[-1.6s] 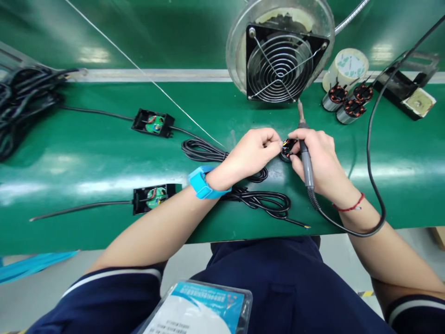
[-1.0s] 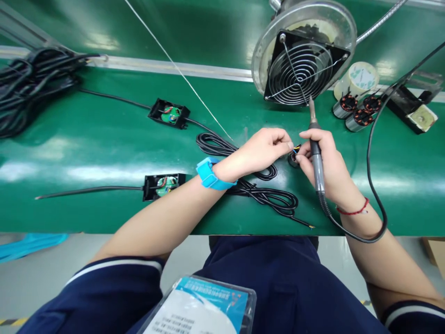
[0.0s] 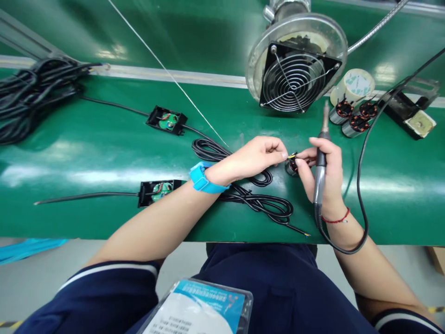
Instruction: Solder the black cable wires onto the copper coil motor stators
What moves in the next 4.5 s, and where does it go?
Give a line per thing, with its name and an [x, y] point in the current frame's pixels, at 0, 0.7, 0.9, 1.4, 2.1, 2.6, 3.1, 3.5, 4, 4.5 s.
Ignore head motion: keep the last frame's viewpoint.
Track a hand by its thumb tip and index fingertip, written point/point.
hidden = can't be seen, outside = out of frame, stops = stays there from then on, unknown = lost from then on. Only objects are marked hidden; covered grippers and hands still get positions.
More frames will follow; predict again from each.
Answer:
grey soldering iron: [321, 165] [321, 163] [316, 167] [317, 165] [320, 171] [316, 170] [316, 167] [315, 168] [308, 168] [300, 166]
copper coil motor stator: [293, 165] [294, 175] [294, 175] [294, 175] [294, 175] [294, 175] [294, 175] [294, 175] [288, 173] [284, 169]
left hand: [287, 158]/[284, 162] [289, 159]/[283, 162] [289, 158]/[284, 160] [292, 162]/[284, 162] [286, 153]/[281, 158] [288, 155]/[283, 162] [289, 159]/[283, 164] [289, 159]/[283, 165] [286, 160]/[282, 170] [284, 148]/[278, 153]
right hand: [297, 162]/[307, 141] [295, 161]/[307, 136] [294, 166]/[299, 142] [291, 165]/[301, 138] [299, 165]/[305, 142] [296, 163]/[300, 141] [293, 162]/[297, 139] [294, 164]/[302, 139] [294, 162]/[299, 142] [290, 161]/[290, 142]

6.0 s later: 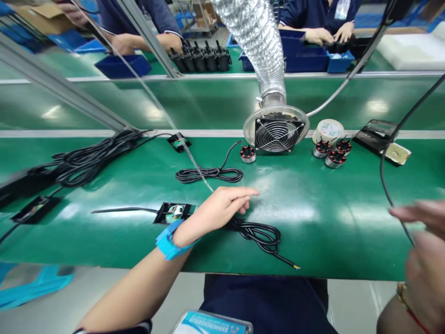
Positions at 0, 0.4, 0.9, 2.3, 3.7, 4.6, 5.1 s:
grey soldering iron: hidden [340, 166] [292, 204] [295, 198] [317, 212] [314, 213] [328, 219]
copper coil motor stator: [335, 159] [335, 159] [282, 198] [285, 196] [294, 193] stops
coiled black cable with circuit box: [249, 230] [249, 230] [249, 230] [249, 230] [224, 216] [216, 212] [238, 199]
left hand: [249, 198]/[258, 197] [246, 207]/[243, 214] [271, 183]/[266, 192] [281, 204]/[277, 212] [276, 217]/[277, 217] [286, 213]/[282, 221] [275, 184]/[275, 186]
right hand: [392, 217]/[409, 193] [336, 168]/[332, 159] [284, 207]/[278, 198] [283, 204]/[280, 183] [288, 209]/[299, 191] [288, 216]/[302, 201] [304, 199]/[311, 177]

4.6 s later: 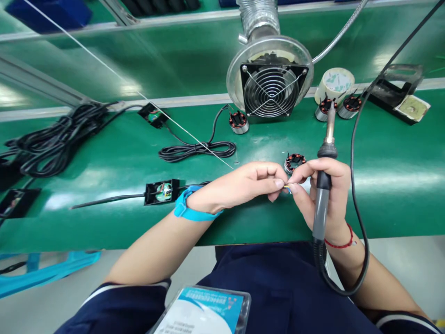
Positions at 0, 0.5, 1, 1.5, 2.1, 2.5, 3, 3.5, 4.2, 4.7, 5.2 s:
grey soldering iron: [323, 181] [337, 187] [336, 198] [334, 198] [332, 196] [325, 182] [307, 162] [315, 149] [313, 149] [324, 169] [346, 197]
coiled black cable with circuit box: [205, 188] [233, 174] [229, 175] [229, 175] [229, 175] [229, 175] [229, 175] [230, 177] [229, 178] [223, 180] [224, 179]
left hand: [289, 184]/[285, 193] [274, 155]/[275, 156] [272, 155]/[273, 157] [273, 153]/[274, 156] [274, 152]/[274, 154] [275, 152]/[275, 154] [275, 151]/[276, 153] [278, 149]/[277, 150] [285, 149]/[282, 154] [276, 152]/[274, 158] [278, 154]/[279, 160]
right hand: [291, 187]/[309, 168] [308, 168]/[317, 141] [314, 187]/[313, 175] [308, 187]/[311, 175] [312, 186]/[316, 171] [305, 176]/[318, 148] [289, 159]/[283, 139] [292, 152]/[302, 129] [289, 151]/[298, 131] [304, 155]/[308, 132] [321, 185]/[322, 173]

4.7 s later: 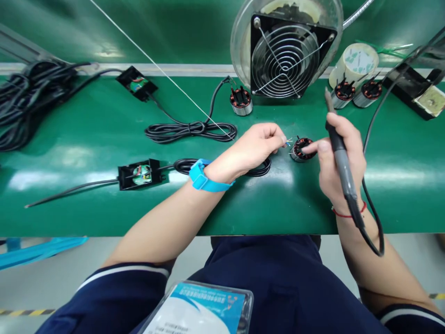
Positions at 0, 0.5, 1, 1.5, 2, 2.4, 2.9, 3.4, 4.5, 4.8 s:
grey soldering iron: [341, 162] [364, 195] [359, 193] [361, 192] [359, 189] [335, 163] [318, 147] [322, 151] [314, 154] [321, 155]
right hand: [319, 145]/[328, 118] [335, 180]/[337, 167] [330, 177]/[328, 167] [333, 177]/[332, 166] [329, 174]/[335, 159] [312, 151]/[314, 128] [296, 142]/[305, 118] [299, 146]/[312, 121] [297, 148]/[300, 125] [300, 147]/[308, 123]

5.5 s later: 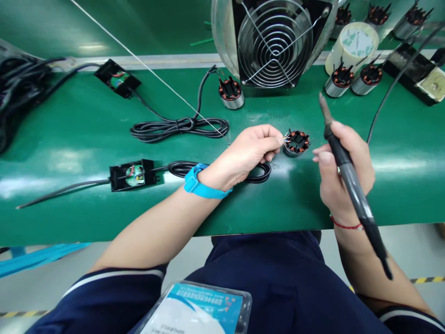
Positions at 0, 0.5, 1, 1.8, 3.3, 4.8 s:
grey soldering iron: [348, 174] [345, 196] [344, 194] [316, 151] [315, 146] [320, 146]
copper coil motor stator: [296, 143] [296, 143] [296, 143] [294, 143] [292, 147] [296, 161]
right hand: [318, 155]/[327, 128] [315, 180]/[318, 166] [312, 180]/[319, 162] [298, 152]/[295, 132] [290, 146]/[296, 118] [292, 142]/[302, 111]

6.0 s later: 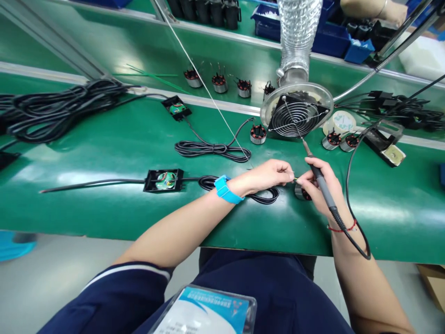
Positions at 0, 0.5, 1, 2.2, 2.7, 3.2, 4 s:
grey soldering iron: [321, 182] [319, 183] [312, 185] hidden hidden [326, 174] [325, 180]
copper coil motor stator: [302, 190] [302, 190] [293, 189] [272, 164] stops
coiled black cable with circuit box: [238, 189] [238, 190] [238, 189] [229, 184] stops
bunch of copper coil motor stators: [232, 85] [232, 85] [232, 85] [185, 81] [196, 84] [222, 84] [220, 82]
left hand: [295, 179]/[291, 182] [294, 178]/[290, 181] [292, 179]/[288, 183] [173, 84]/[163, 73] [187, 84]/[184, 81] [218, 84]/[217, 82] [219, 85]/[224, 76]

